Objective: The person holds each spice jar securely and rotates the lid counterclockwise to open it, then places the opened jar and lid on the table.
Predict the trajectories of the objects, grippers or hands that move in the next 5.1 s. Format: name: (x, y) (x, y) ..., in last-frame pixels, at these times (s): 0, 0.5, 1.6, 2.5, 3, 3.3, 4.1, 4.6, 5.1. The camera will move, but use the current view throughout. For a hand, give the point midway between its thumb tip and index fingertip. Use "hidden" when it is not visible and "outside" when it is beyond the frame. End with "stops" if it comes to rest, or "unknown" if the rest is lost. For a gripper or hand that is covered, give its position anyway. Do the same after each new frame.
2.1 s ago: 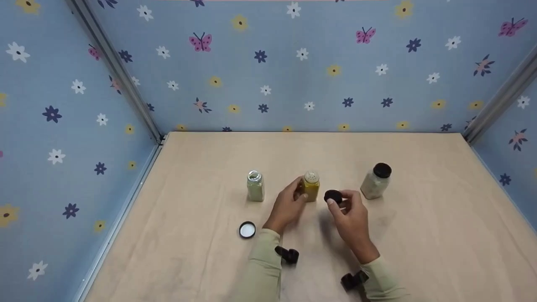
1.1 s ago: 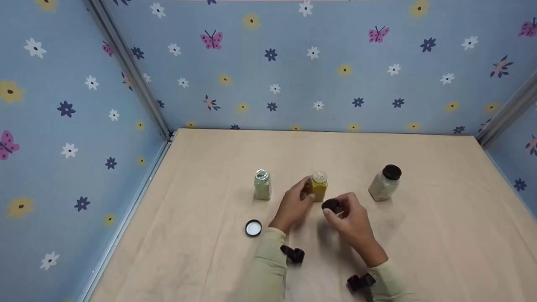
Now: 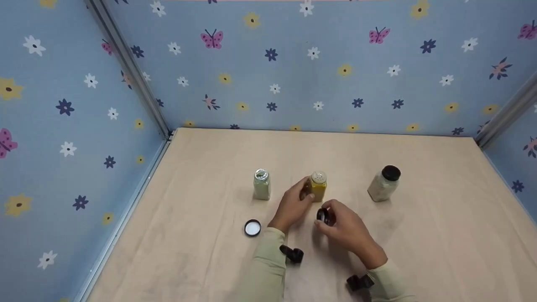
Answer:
black jar lid with white liner: (325, 216) (320, 222) (317, 226) (316, 228) (315, 229) stops
right hand: (313, 212) (309, 217) (307, 223) (308, 225) (308, 226) (307, 227) (304, 228) (305, 223) (311, 217)

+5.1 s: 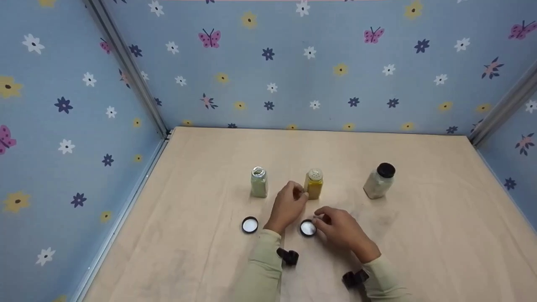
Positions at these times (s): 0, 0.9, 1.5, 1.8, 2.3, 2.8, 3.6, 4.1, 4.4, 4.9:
left hand: (300, 188) (310, 196) (314, 197) (316, 198) (316, 199) (316, 200) (316, 199) (323, 197) (335, 197) (350, 197)
right hand: (307, 214) (319, 210) (332, 211) (342, 208) (371, 202) (380, 188) (376, 183) stops

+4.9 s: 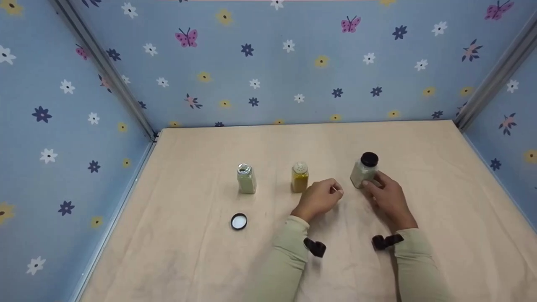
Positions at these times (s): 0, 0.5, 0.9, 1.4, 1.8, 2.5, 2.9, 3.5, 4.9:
left hand: (335, 188) (336, 180) (340, 177) (345, 164) (351, 157) (359, 155) stops

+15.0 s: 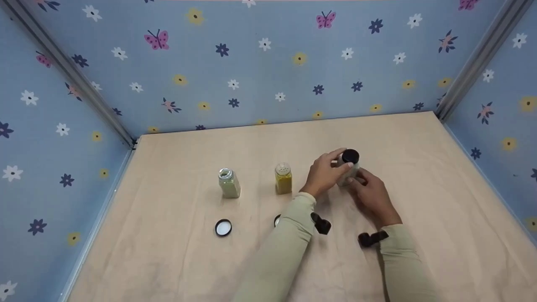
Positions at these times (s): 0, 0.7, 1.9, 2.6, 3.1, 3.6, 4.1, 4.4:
black jar lid: (351, 156) (351, 156) (350, 156) (350, 154) (346, 153) (333, 153) (329, 159) (328, 166)
left hand: (343, 152) (342, 152) (344, 153) (344, 150) (339, 148) (329, 150) (325, 156) (323, 164)

